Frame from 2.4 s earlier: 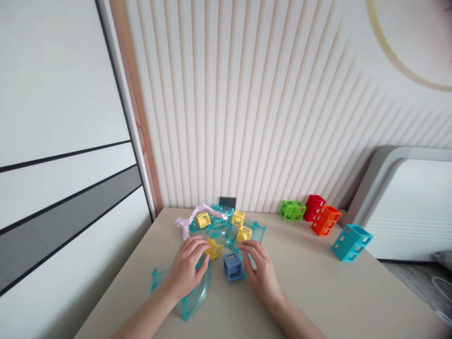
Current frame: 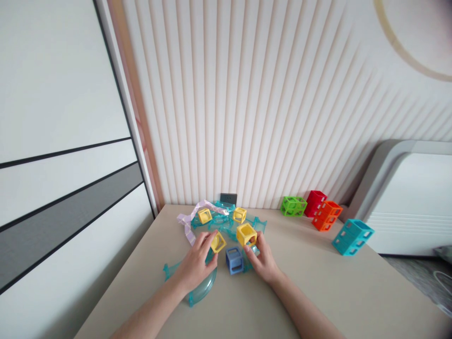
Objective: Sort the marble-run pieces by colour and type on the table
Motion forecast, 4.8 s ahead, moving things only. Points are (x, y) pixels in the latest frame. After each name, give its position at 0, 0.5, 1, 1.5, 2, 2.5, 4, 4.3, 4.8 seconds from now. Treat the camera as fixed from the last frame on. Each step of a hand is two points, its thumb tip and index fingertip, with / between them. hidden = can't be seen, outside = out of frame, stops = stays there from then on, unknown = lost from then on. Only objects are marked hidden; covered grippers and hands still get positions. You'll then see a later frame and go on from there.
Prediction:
yellow marble-run cube: (218, 243) (217, 240) (216, 241) (217, 242) (215, 240) (211, 235) (220, 242) (222, 239) (226, 243)
yellow marble-run cube: (246, 235) (244, 239) (241, 237) (239, 237) (237, 241) (235, 242) (233, 254) (237, 252) (232, 262)
left hand: (213, 252)/(219, 230) (214, 250)/(218, 231) (213, 249)/(216, 230) (212, 250)/(216, 230) (210, 246)/(212, 229) (202, 238)/(205, 226) (217, 250)/(225, 243) (218, 251)/(217, 244) (226, 261)/(222, 237)
right hand: (246, 246)/(247, 238) (244, 251)/(244, 236) (241, 248)/(241, 237) (239, 246)/(240, 242) (238, 253)/(238, 237) (236, 254)/(236, 241) (237, 261)/(236, 250) (240, 257)/(238, 246) (237, 261)/(235, 241)

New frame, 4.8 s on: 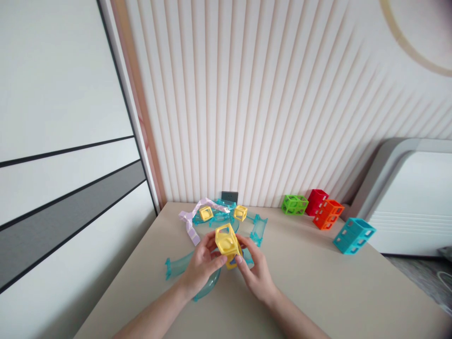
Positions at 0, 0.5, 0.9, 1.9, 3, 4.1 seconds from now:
yellow marble-run cube: (226, 239) (228, 243) (228, 244) (231, 240) (225, 249) (215, 232)
yellow marble-run cube: (232, 258) (234, 263) (233, 265) (237, 261) (240, 262) (216, 252)
left hand: (226, 257)/(222, 234) (228, 260)/(228, 240) (227, 260)/(229, 240) (225, 253)/(220, 243) (227, 262)/(229, 270) (213, 243)/(213, 242)
right hand: (237, 257)/(235, 238) (238, 256)/(235, 244) (237, 258)/(235, 247) (243, 245)/(236, 242) (248, 248)/(237, 245) (238, 261)/(231, 251)

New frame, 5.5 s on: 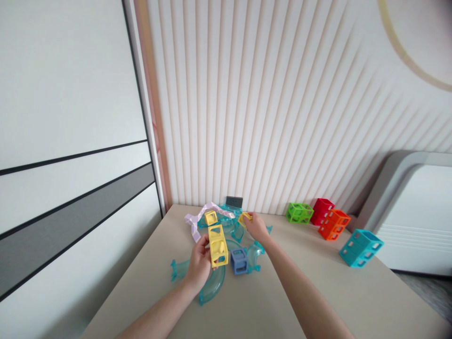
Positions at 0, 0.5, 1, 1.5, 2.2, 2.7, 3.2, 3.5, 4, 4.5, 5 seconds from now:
yellow marble-run cube: (219, 254) (220, 254) (225, 242) (225, 243) (224, 234) (230, 237) (230, 238) (231, 237) (235, 240) (237, 239) (238, 241)
yellow marble-run cube: (245, 219) (252, 214) (253, 211) (252, 209) (249, 245) (242, 259) (242, 258) (239, 263) stops
left hand: (222, 246)/(217, 246) (223, 246)/(217, 246) (219, 241)/(220, 241) (220, 241)/(220, 240) (217, 239)/(217, 240) (222, 247)/(223, 250) (223, 249)/(223, 250) (222, 250)/(222, 251) (225, 253)/(226, 254) (229, 259)/(228, 250) (226, 256)/(228, 253)
right hand: (245, 216)/(246, 216) (251, 209)/(249, 210) (256, 206)/(253, 208) (252, 204)/(251, 199) (249, 249)/(253, 231) (241, 265)/(241, 247) (240, 265)/(245, 247) (238, 271)/(243, 250) (238, 272)/(240, 259) (239, 268)/(240, 258) (236, 274)/(237, 262)

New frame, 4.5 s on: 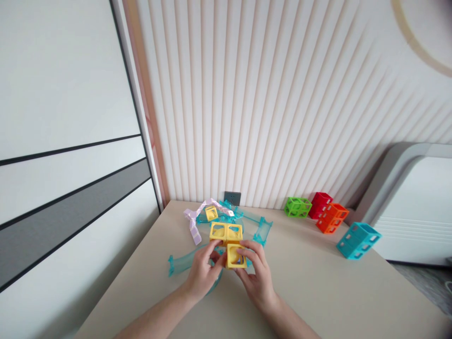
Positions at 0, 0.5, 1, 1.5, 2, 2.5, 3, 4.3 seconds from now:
yellow marble-run cube: (218, 232) (219, 233) (210, 227) (216, 232) (217, 234) (217, 235) (214, 237) (218, 232)
yellow marble-run cube: (234, 234) (236, 236) (225, 229) (233, 238) (234, 240) (234, 244) (230, 243) (235, 233)
yellow marble-run cube: (237, 256) (236, 258) (224, 249) (229, 259) (228, 263) (225, 267) (224, 267) (234, 255)
left hand: (226, 253)/(226, 245) (223, 251)/(225, 248) (217, 244)/(216, 241) (222, 251)/(225, 246) (222, 254)/(223, 249) (222, 257)/(223, 254) (222, 254)/(223, 259) (230, 263)/(226, 242)
right hand: (236, 262)/(238, 253) (233, 268)/(234, 256) (240, 259)/(238, 242) (239, 256)/(236, 248) (240, 255)/(237, 252) (237, 261)/(237, 258) (237, 261)/(235, 258) (246, 253)/(239, 245)

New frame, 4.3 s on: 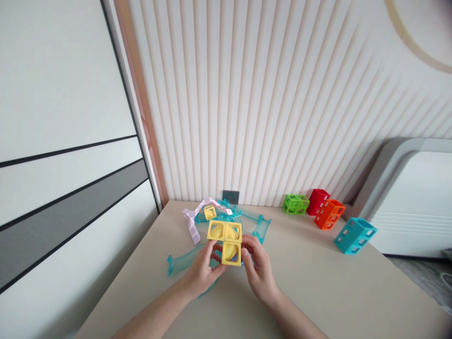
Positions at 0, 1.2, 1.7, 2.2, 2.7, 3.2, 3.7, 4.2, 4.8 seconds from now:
yellow marble-run cube: (216, 231) (214, 230) (214, 229) (215, 230) (217, 230) (219, 234) (251, 211) (243, 217) (240, 220)
yellow marble-run cube: (233, 232) (231, 230) (232, 230) (234, 233) (234, 233) (237, 235) (264, 220) (257, 223) (254, 224)
yellow marble-run cube: (232, 253) (232, 251) (231, 251) (231, 255) (231, 254) (234, 256) (255, 234) (252, 239) (251, 240)
left hand: (228, 261)/(224, 240) (228, 262)/(221, 240) (226, 261)/(222, 238) (220, 258)/(224, 237) (220, 258)/(225, 236) (221, 256)/(226, 238) (212, 233)/(218, 222) (212, 214)/(212, 209) (212, 214)/(213, 210)
right hand: (244, 250)/(237, 244) (240, 263)/(237, 239) (238, 266)/(237, 240) (237, 270)/(238, 243) (238, 270)/(238, 242) (243, 250)/(241, 245) (266, 229)/(264, 230) (261, 232)/(261, 234) (260, 233)/(260, 235)

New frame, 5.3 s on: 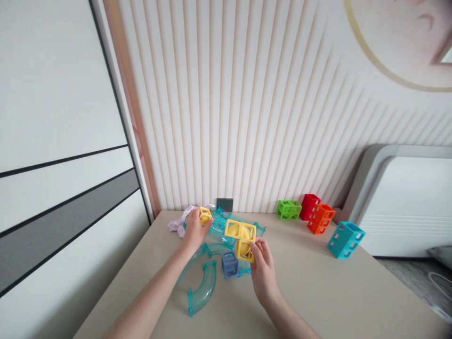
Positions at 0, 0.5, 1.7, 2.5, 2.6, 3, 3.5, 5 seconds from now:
yellow marble-run cube: (204, 217) hidden (216, 241) (214, 242) (214, 242) (214, 243) (221, 249) (223, 250)

